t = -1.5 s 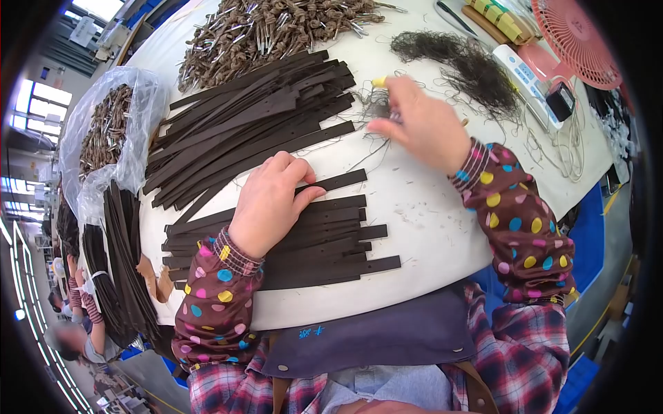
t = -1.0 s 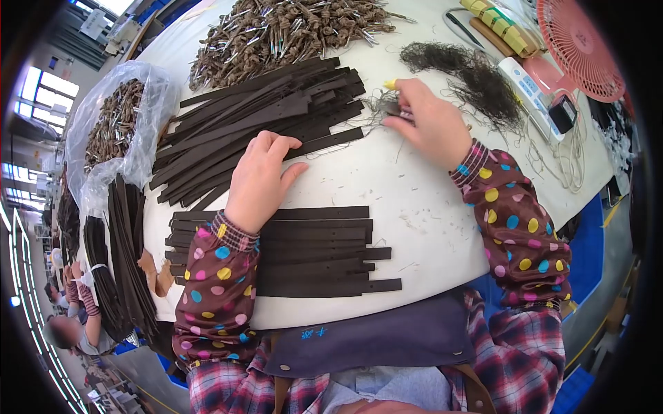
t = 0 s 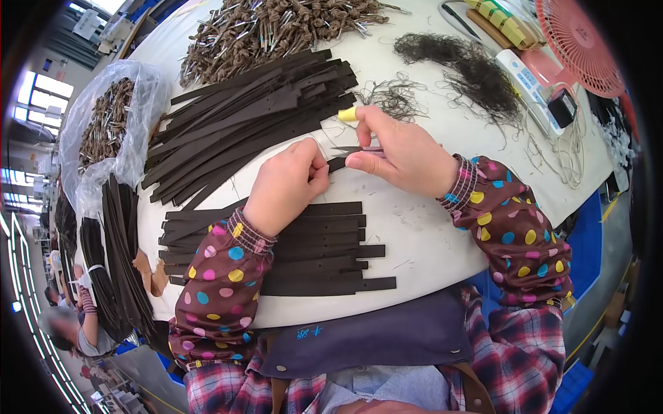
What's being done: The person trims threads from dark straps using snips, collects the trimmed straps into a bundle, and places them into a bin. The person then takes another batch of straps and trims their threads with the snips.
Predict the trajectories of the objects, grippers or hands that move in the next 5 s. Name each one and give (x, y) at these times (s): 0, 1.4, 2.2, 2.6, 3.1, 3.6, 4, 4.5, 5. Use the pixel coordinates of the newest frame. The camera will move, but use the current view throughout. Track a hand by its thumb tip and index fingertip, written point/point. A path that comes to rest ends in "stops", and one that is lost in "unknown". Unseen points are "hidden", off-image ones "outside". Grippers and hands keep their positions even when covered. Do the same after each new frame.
pink thread snips: (363, 150) (366, 149) (354, 163) (333, 172) (348, 133) (359, 127) (375, 123) (351, 231) (395, 165)
single dark strap: (331, 166) (316, 181) (326, 177) (324, 179) (275, 198) (271, 194) (257, 205) (261, 217) hidden
bundle of dark straps: (282, 252) (282, 252) (282, 252) (282, 252) (282, 252) (282, 252) (282, 252) (272, 249) (269, 230)
left hand: (326, 172)/(314, 166) (320, 193)/(309, 175) (326, 162)/(319, 165) (324, 156)/(316, 161) (283, 158)/(276, 141) (265, 200)/(250, 196) (253, 211)/(238, 206) (284, 297)/(273, 216) (281, 268)/(269, 196)
right hand: (350, 165)/(358, 127) (358, 165)/(361, 133) (351, 177)/(364, 153) (344, 179)/(354, 163) (335, 148)/(342, 122) (350, 134)/(346, 104) (364, 131)/(363, 112) (355, 229)/(344, 184) (402, 155)/(387, 126)

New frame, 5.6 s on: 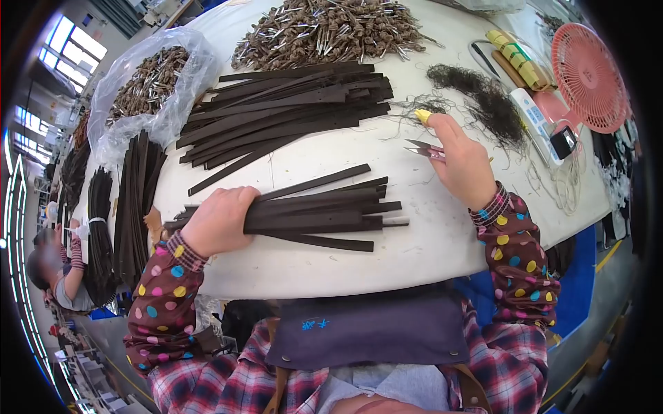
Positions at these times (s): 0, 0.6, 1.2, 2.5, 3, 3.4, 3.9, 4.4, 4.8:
pink thread snips: (430, 151) (469, 130) (462, 154) (434, 185) stops
bundle of dark straps: (282, 215) (254, 192) (198, 112) (292, 122) (295, 125) (297, 128) (298, 128) (318, 135) (270, 106)
left hand: (249, 233)/(255, 200) (234, 206)/(236, 169) (205, 154)/(201, 140) (295, 155)/(317, 149) unknown
right hand: (434, 152)/(428, 122) (472, 133)/(476, 103) (466, 159)/(468, 138) (494, 93)/(499, 72) (395, 82)/(400, 54) (440, 87)/(454, 60) (445, 77)/(447, 51) (396, 100)/(406, 63) (485, 93)/(516, 21)

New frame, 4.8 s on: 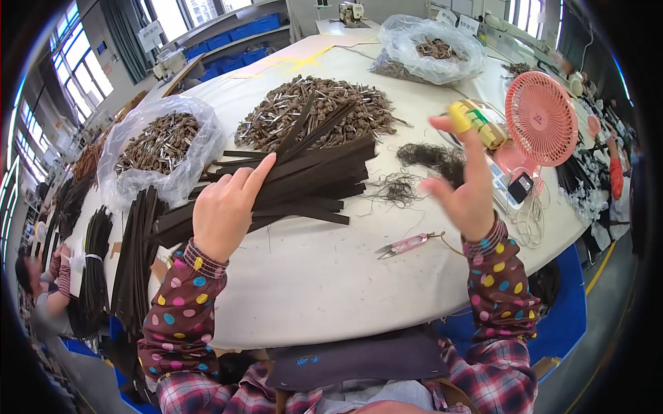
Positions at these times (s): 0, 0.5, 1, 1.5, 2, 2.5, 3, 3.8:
bundle of dark straps: (275, 186) (329, 209) (413, 50) (417, 76) (388, 129) (373, 178) (373, 157) (362, 147)
left hand: (245, 194)/(271, 153) (302, 239)/(317, 193) (200, 206)/(173, 182) (215, 210)/(195, 182) (243, 209)/(242, 191) (307, 199)/(308, 186) (212, 175)/(222, 170) (342, 178)/(327, 174)
right hand: (418, 174)/(442, 116) (358, 180)/(337, 160) (464, 56)/(466, 7) (472, 72)/(472, 32) (457, 106)/(456, 71) (424, 131)/(424, 108) (444, 113)/(443, 92) (414, 125)/(396, 106)

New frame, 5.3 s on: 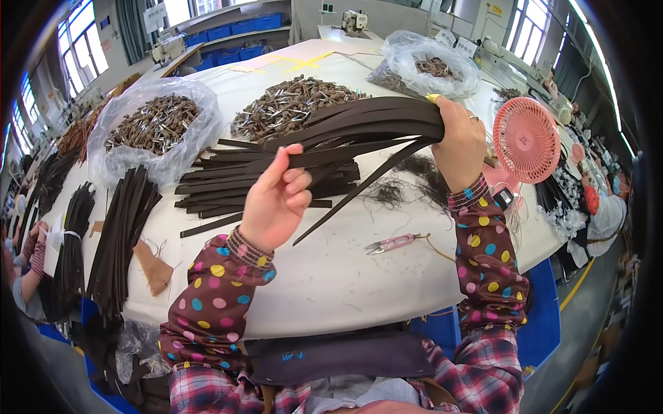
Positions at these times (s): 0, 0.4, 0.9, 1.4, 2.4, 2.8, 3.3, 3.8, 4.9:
bundle of dark straps: (368, 126) (394, 103) (372, 127) (407, 108) (435, 127) (418, 129) (429, 115) (343, 125) (122, 228)
left hand: (278, 151)/(294, 148) (242, 203)/(243, 197) (263, 121)/(323, 139) (269, 216)/(262, 223) (281, 205)/(279, 202) (315, 191)/(319, 188) (241, 210)/(250, 199) (355, 191)/(292, 78) (108, 222)/(96, 208)
right hand: (441, 129)/(434, 99) (451, 118)/(456, 100) (449, 127)/(447, 101) (472, 114)/(482, 94) (506, 117)/(507, 100) (497, 114)/(500, 98) (510, 107)/(526, 92) (374, 79)/(352, 53) (375, 201)/(373, 173)

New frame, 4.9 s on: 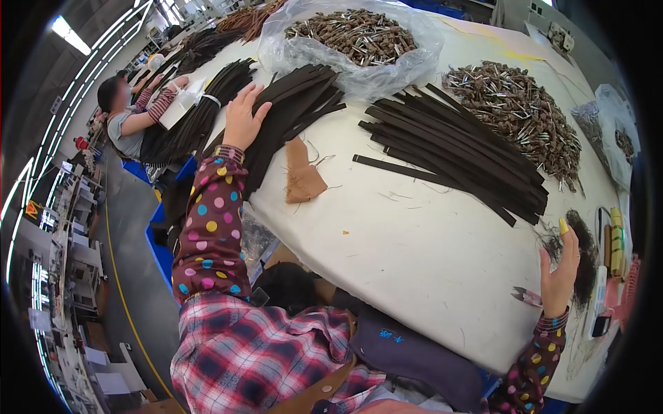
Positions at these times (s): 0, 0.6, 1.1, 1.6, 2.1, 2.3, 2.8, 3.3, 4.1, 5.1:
tan fabric strip: (302, 174) (319, 181) (345, 194) stops
left hand: (268, 105)/(259, 86) (323, 232)/(319, 207) (207, 196)/(191, 196) (307, 254)/(302, 262) (306, 247)/(293, 238) (302, 250)/(305, 262) (407, 298)/(385, 292) (237, 209)/(237, 208) (251, 203)/(270, 211) (479, 267)/(496, 245)
right hand: (549, 252)/(565, 227) (536, 265)/(550, 237) (536, 265)/(550, 240) (530, 265)/(542, 240) (526, 266)/(538, 241) (520, 271)/(530, 245) (439, 296)/(459, 248) (347, 296)/(342, 260) (349, 293)/(345, 261) (505, 280)/(515, 253)

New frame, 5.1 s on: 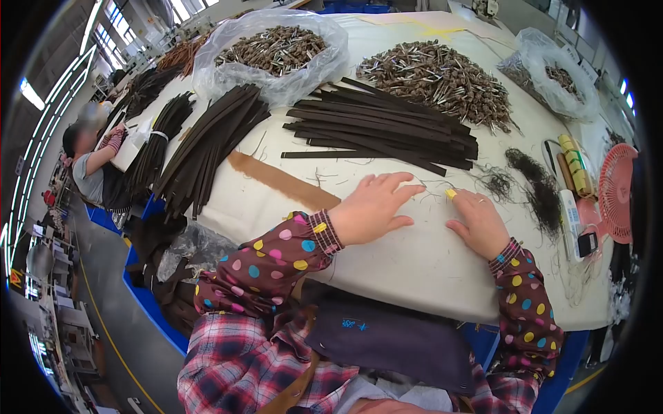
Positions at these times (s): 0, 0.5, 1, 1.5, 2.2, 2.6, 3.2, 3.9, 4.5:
tan fabric strip: (284, 181) (276, 192) (271, 165) stops
left hand: (409, 213)/(418, 188) (283, 202)/(284, 178) (419, 218)/(437, 200) (487, 226)/(511, 235) (528, 248)/(552, 255) (482, 225)/(519, 218) (478, 213)/(500, 214) (476, 213)/(495, 207) (475, 217)/(493, 208)
right hand: (449, 224)/(451, 196) (317, 201)/(310, 181) (500, 211)/(501, 194) (516, 197)/(524, 188) (514, 197)/(520, 186) (527, 200)/(535, 189) (602, 241)/(608, 239) (599, 232)/(605, 235) (599, 232)/(605, 233)

